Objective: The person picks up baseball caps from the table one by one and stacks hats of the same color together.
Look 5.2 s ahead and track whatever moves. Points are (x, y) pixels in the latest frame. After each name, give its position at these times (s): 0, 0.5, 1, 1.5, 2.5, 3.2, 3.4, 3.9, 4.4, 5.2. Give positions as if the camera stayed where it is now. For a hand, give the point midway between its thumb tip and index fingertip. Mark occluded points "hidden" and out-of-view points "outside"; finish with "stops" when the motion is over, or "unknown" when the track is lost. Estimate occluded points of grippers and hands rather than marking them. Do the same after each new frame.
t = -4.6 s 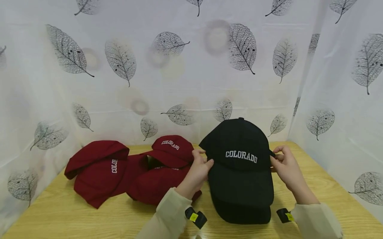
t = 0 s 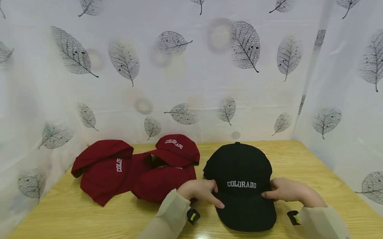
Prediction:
black COLORADO baseball cap: (241, 185) (241, 186) (241, 188) (241, 181) (244, 188) (241, 188) (241, 187) (240, 188) (239, 185) (258, 181)
left hand: (218, 200) (211, 164) (218, 155) (213, 154) (237, 172) (235, 174) (227, 173) (217, 190) (219, 189) (238, 183)
right hand: (267, 196) (276, 166) (260, 156) (255, 154) (244, 169) (243, 172) (256, 170) (266, 190) (261, 188) (282, 186)

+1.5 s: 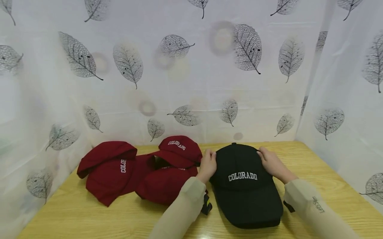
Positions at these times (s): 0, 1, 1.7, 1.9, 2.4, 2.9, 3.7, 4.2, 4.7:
black COLORADO baseball cap: (244, 182) (246, 189) (244, 189) (243, 187) (243, 189) (241, 186) (261, 181) (267, 178) (267, 178)
left hand: (215, 155) (239, 173) (237, 175) (229, 174) (220, 191) (222, 190) (241, 184) (247, 179) (239, 177)
right hand: (257, 155) (247, 170) (246, 173) (258, 171) (269, 191) (264, 189) (284, 187) (292, 184) (290, 183)

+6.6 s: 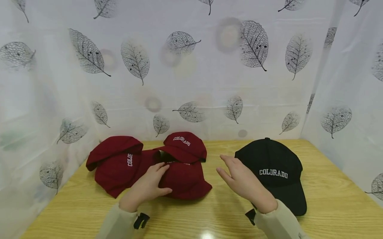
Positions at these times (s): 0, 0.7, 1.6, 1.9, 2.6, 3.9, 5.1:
red COLORADO baseball cap: (181, 180) (181, 180) (182, 178) (183, 176) (182, 170) (183, 159) (181, 161)
left hand: (170, 179) (171, 182) (169, 176) (167, 171) (164, 158) (164, 142) (156, 138)
right hand: (218, 163) (216, 168) (216, 172) (216, 173) (216, 172) (213, 170) (229, 158)

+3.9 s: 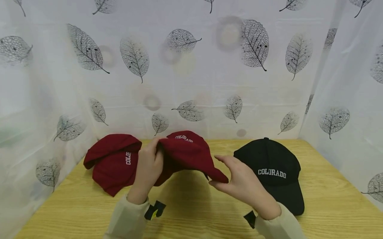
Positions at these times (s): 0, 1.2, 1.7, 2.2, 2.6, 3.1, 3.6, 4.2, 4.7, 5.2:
red COLORADO baseball cap: (185, 159) (182, 161) (184, 167) (183, 153) (193, 129) (192, 129) (196, 148) (193, 164) (194, 172) (196, 184)
left hand: (164, 141) (155, 137) unknown
right hand: (212, 170) (229, 158) (231, 158) (236, 155) (238, 154) (234, 157) (222, 166) (206, 181) (203, 198) (201, 217)

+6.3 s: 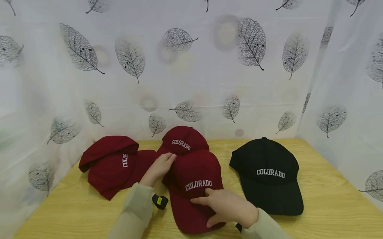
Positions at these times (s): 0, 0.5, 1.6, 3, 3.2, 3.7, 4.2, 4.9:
red COLORADO baseball cap: (182, 143) (183, 141) (180, 141) (194, 138) (198, 144) (199, 152) (198, 162) (196, 170)
left hand: (176, 159) (174, 151) (161, 149) (161, 146) (174, 151) (193, 165) (196, 181) (191, 201)
right hand: (198, 216) (198, 218) (197, 220) (202, 196) (205, 193) (213, 203) (216, 192) (209, 201)

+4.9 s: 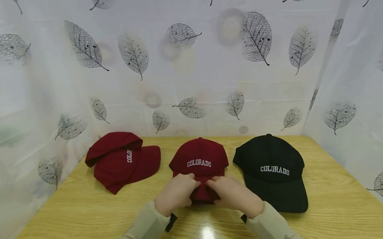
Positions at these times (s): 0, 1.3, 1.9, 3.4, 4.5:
red COLORADO baseball cap: (199, 167) (197, 171) (196, 173) stops
left hand: (194, 197) (178, 183) (176, 184) (164, 166) (159, 159)
right hand: (212, 197) (218, 179) (218, 182) stops

